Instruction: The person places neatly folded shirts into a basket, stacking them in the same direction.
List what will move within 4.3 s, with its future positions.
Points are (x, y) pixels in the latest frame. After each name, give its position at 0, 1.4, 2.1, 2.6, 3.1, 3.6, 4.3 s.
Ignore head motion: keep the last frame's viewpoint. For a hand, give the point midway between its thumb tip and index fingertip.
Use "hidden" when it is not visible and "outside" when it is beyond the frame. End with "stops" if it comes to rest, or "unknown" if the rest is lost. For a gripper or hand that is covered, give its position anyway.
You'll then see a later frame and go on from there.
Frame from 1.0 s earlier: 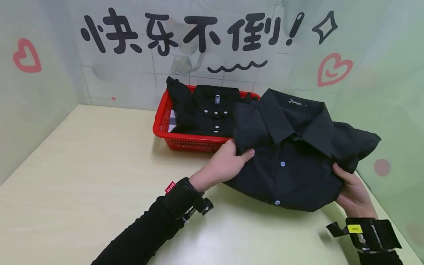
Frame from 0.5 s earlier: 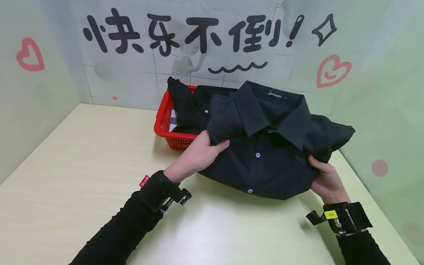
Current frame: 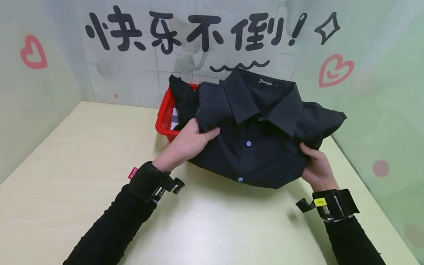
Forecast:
folded dark navy button-up shirt: (260, 132) (225, 112) (221, 99) (220, 106) (218, 111) stops
left hand: (214, 129) (183, 106) (181, 93) (178, 94) (178, 102) (179, 102) (177, 100)
right hand: (291, 142) (260, 111) (253, 97) (249, 104) (250, 112) stops

